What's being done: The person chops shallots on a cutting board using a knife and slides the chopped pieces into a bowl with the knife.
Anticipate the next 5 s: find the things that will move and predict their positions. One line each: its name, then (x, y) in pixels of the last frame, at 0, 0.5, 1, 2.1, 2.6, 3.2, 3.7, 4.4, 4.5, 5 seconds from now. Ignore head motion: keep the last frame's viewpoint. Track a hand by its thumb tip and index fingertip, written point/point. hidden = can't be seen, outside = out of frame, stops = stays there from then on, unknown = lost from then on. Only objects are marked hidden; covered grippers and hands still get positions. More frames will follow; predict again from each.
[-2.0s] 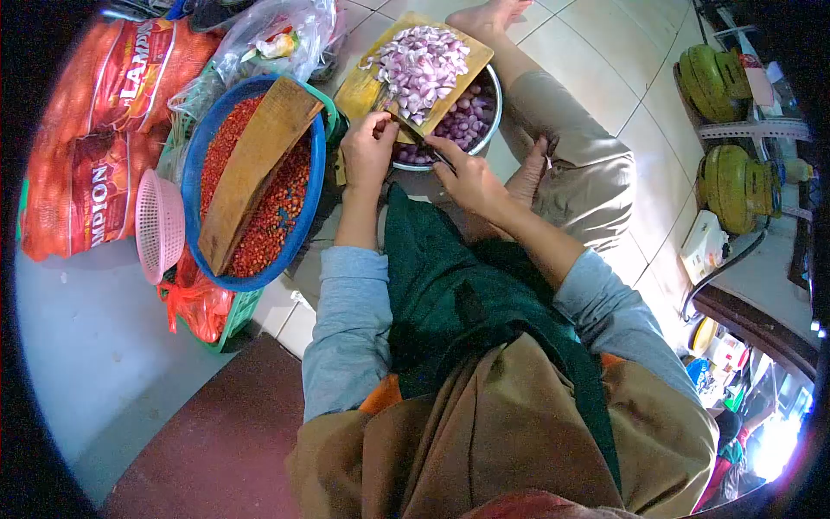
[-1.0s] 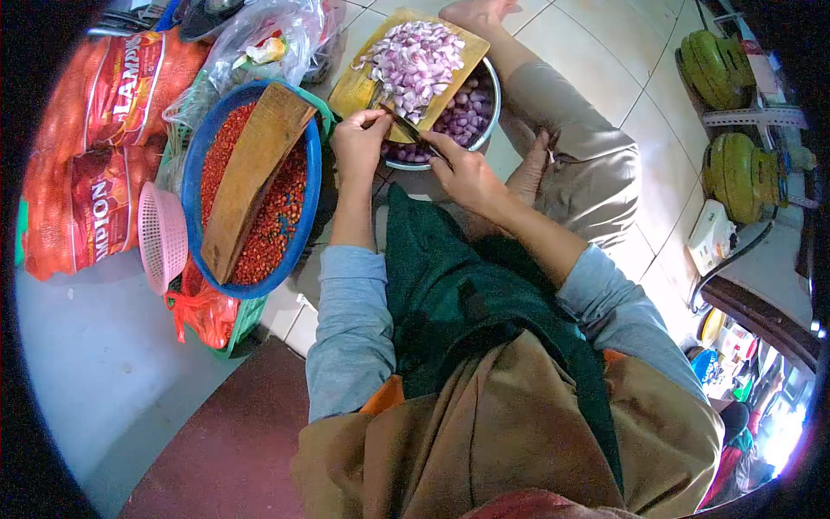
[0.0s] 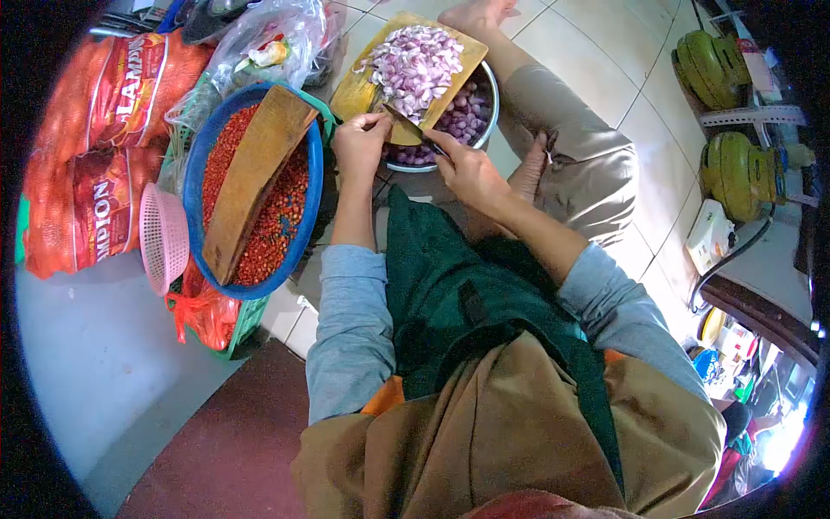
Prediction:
kitchen knife with black handle: (410, 127) (404, 130) (389, 118) (409, 138) (432, 131) (436, 88) (464, 78) (534, 58) (536, 58) (543, 64)
left hand: (387, 118)/(382, 117) (388, 119)/(382, 117) (385, 121)/(379, 119) (366, 120)/(371, 110) (364, 117)/(364, 102) (374, 117)/(374, 96) (392, 119)/(392, 94) (476, 128)/(467, 106) (477, 119)/(467, 97) (476, 115)/(470, 111)
right hand: (439, 157)/(429, 130) (427, 156)/(421, 131) (410, 149)/(406, 123) (449, 165)/(433, 140) (476, 152)/(450, 129) (479, 120)/(461, 94) (496, 110)/(499, 85) (535, 100)/(543, 82) (539, 99)/(545, 82) (543, 100)/(547, 84)

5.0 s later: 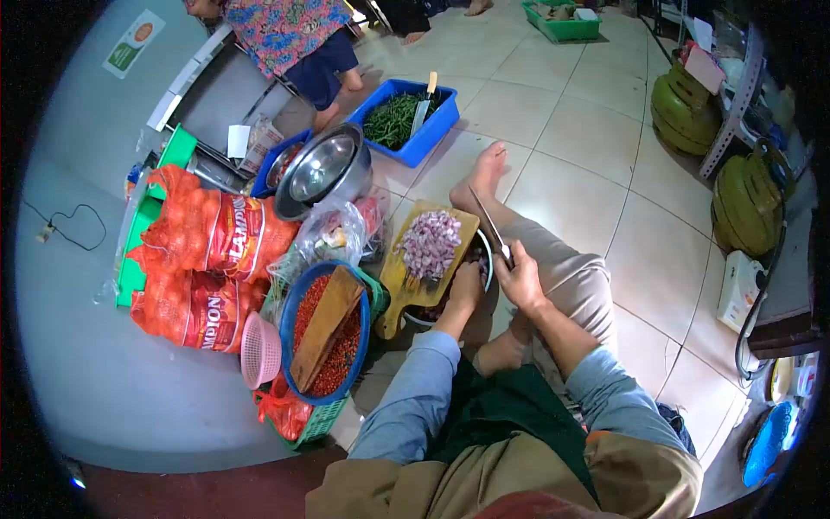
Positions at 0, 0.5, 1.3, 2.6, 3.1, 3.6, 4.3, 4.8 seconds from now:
kitchen knife with black handle: (493, 227) (483, 240) (444, 291) (423, 282) (418, 279) (424, 285) (427, 287) (434, 291)
handful of peeled shallots: hidden (434, 275) (421, 282) stops
left hand: (481, 273)/(478, 271) (443, 281)/(439, 272) (423, 281)/(417, 277) (421, 286)/(417, 284) stops
right hand: (497, 257)/(502, 241) (491, 266)/(496, 242) (471, 309)/(460, 291) (445, 299)/(434, 282) (438, 297)/(426, 279) (447, 305)/(435, 286) (453, 308)/(440, 288) (459, 311)/(448, 289)

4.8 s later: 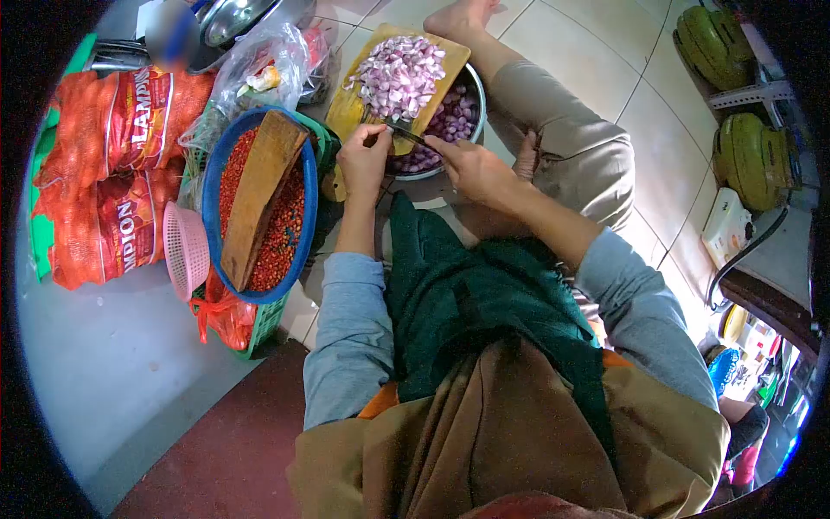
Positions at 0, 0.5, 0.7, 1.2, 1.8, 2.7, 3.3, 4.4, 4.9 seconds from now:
kitchen knife with black handle: (410, 135) (386, 124) (406, 137) (392, 127) (383, 125) (421, 146) (415, 133) (390, 123) (382, 119)
right hand: (444, 164)/(430, 134) (417, 153)/(401, 126) (444, 167)/(428, 139) (422, 156)/(410, 132) (414, 154)/(399, 126) (442, 165)/(431, 138) (446, 164)/(434, 138) (425, 153)/(408, 125) (414, 143)/(396, 119)

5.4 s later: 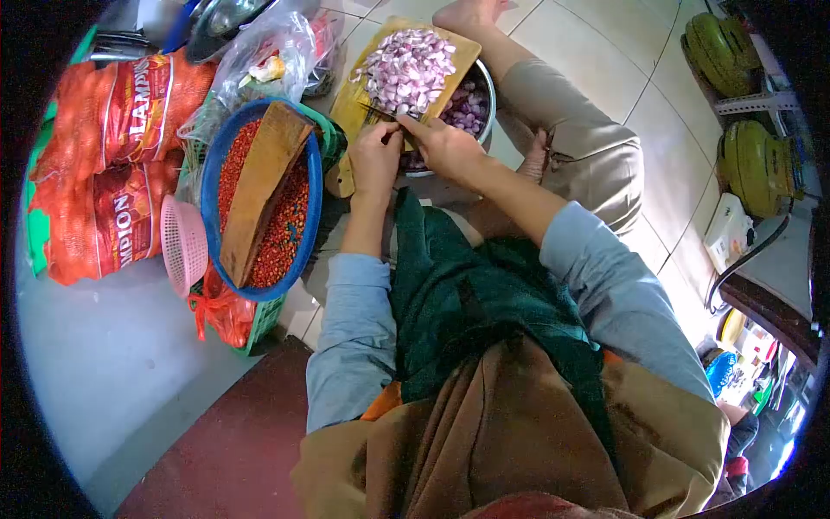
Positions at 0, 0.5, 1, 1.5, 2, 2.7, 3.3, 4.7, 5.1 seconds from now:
kitchen knife with black handle: (386, 114) (391, 118) (401, 121) (407, 126) (402, 122) (418, 132) (392, 122) (402, 123) (391, 121)
right hand: (418, 143)/(404, 119) (424, 147)/(409, 122) (436, 154)/(421, 126) (442, 155)/(426, 128) (435, 151)/(420, 123) (454, 162)/(439, 133) (422, 150)/(410, 124) (435, 150)/(419, 122) (424, 145)/(406, 121)

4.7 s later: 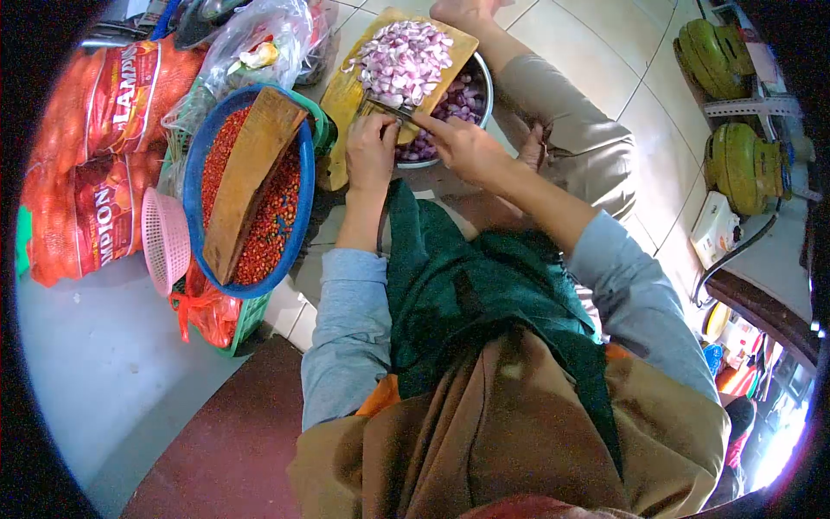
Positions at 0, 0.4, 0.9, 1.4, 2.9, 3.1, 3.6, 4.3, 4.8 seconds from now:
right hand: (432, 141)/(416, 112) (419, 136)/(403, 111) (419, 135)/(402, 109) (416, 137)/(399, 109) (435, 152)/(421, 123) (429, 149)/(414, 120) (412, 141)/(401, 113) (442, 150)/(425, 121) (432, 146)/(415, 119)

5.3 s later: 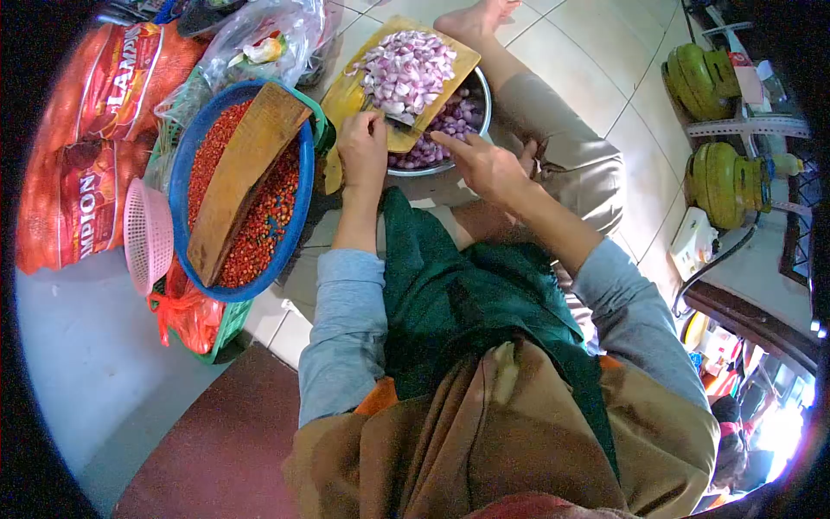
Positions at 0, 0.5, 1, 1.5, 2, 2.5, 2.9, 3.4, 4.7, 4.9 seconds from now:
kitchen knife with black handle: (415, 132) (439, 135) (455, 100) (448, 108) (437, 92) (414, 66) (561, 89) (591, 105) (434, 164) (382, 162)
left hand: (380, 119)/(377, 116) (364, 114)/(366, 99) (377, 117)/(378, 102) (388, 122)/(392, 95) (384, 121)/(387, 87) (386, 112)/(382, 106) (407, 122)/(396, 105) (459, 164)/(464, 142) (450, 160)/(462, 179) (404, 151)/(416, 159)
right hand: (456, 159)/(438, 135) (479, 162)/(462, 135) (483, 128)/(475, 103) (493, 135)/(481, 113) (487, 118)/(476, 97) (446, 93)/(442, 76) (580, 130)/(586, 119) (596, 146)/(603, 134) (522, 213)/(534, 187) (684, 408)/(699, 401)

